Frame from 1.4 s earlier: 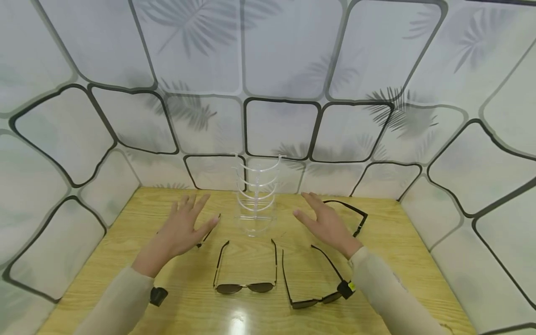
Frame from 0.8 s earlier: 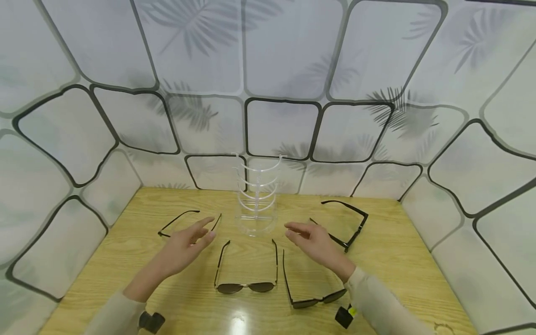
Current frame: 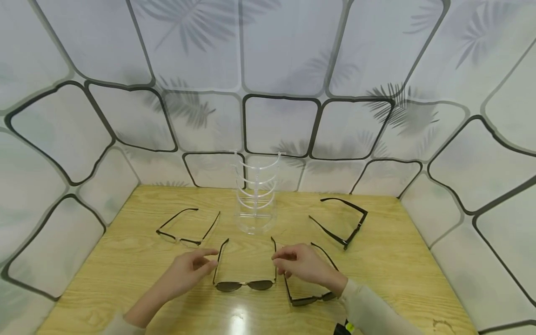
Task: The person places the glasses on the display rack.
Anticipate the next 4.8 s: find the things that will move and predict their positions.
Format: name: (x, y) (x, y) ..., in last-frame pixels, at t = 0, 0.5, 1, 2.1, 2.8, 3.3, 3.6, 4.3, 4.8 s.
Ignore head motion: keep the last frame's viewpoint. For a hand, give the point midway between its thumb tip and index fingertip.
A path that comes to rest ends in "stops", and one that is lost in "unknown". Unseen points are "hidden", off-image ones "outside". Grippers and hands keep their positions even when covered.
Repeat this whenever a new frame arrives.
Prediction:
thin metal-frame aviator sunglasses: (245, 283) (245, 283) (243, 282) (242, 266) (247, 249) (251, 239) (253, 234) (254, 225) (255, 220)
left hand: (219, 257) (221, 267) (219, 275) (216, 259) (222, 243) (226, 232) (227, 227) (229, 216) (232, 211)
right hand: (272, 260) (270, 264) (268, 266) (268, 257) (275, 239) (279, 226) (279, 224) (278, 218) (278, 213)

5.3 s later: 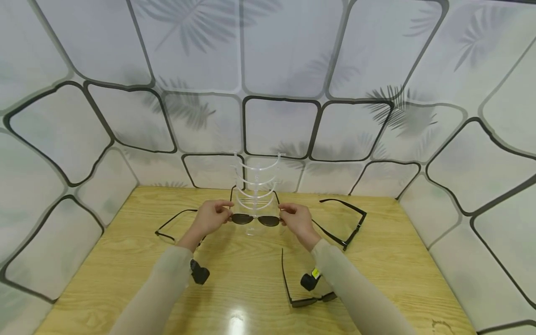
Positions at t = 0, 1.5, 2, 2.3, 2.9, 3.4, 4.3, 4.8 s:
right hand: (279, 209) (278, 206) (278, 207) (277, 206) (278, 206) (278, 207) (282, 205) (296, 206)

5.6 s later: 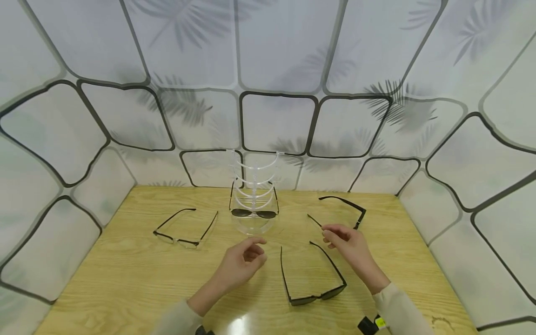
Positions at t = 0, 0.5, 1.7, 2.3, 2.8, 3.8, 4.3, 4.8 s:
black-frame sunglasses: (317, 297) (317, 297) (318, 296) (315, 294) (308, 290) (286, 271) (274, 259) (267, 247)
left hand: (268, 249) (284, 276) (293, 287) (289, 283) (283, 276) (261, 258) (249, 245) (241, 230)
right hand: (322, 229) (333, 249) (332, 264) (332, 263) (326, 258) (308, 244) (297, 235) (290, 224)

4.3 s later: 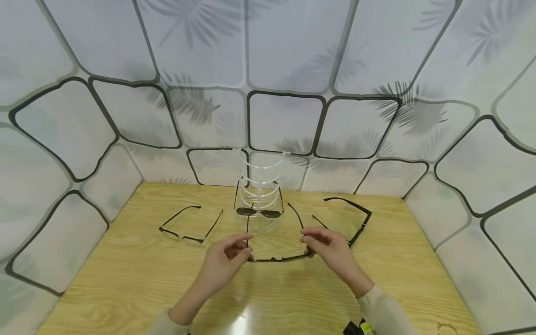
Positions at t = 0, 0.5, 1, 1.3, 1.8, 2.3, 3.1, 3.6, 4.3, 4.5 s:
black-frame sunglasses: (278, 259) (271, 247) (267, 236) (264, 228) (262, 224) (260, 218) (259, 210) (259, 204) stops
left hand: (253, 244) (246, 229) (242, 219) (240, 211) (239, 205) (237, 200) (237, 193) (237, 187) stops
right hand: (301, 235) (295, 224) (290, 214) (288, 211) (286, 207) (284, 203) (283, 195) (283, 190) stops

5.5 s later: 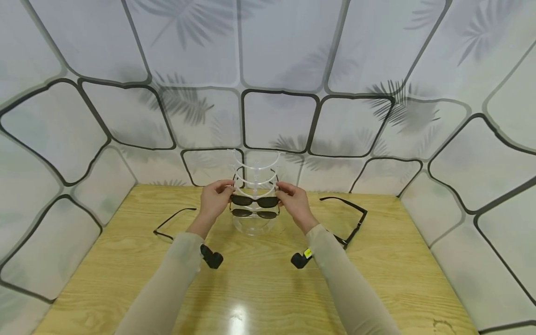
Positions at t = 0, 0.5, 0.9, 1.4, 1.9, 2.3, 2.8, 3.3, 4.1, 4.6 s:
left hand: (233, 185) (234, 185) (233, 186) (231, 185) (222, 192) (205, 203) (186, 210) (167, 214) (151, 220) (153, 223)
right hand: (277, 187) (277, 187) (277, 187) (280, 187) (286, 191) (284, 199) (264, 211) (247, 219) (221, 229) (211, 235)

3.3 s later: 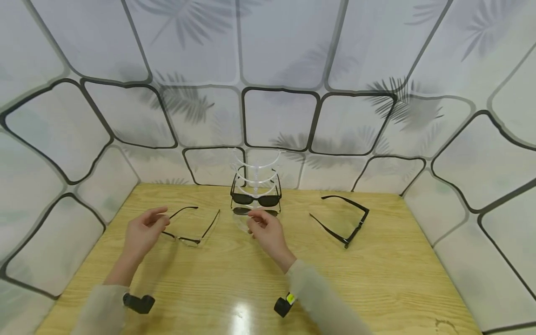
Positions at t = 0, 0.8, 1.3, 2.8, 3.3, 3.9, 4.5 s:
thin half-rim clear eyeglasses: (178, 237) (178, 237) (178, 237) (177, 237) (177, 240) (185, 240) (194, 235)
left hand: (168, 213) (153, 218) (155, 221) (162, 227) (162, 230) (166, 230) (172, 227)
right hand: (247, 218) (222, 227) (212, 233) (199, 238) (199, 237) (208, 231) (219, 225)

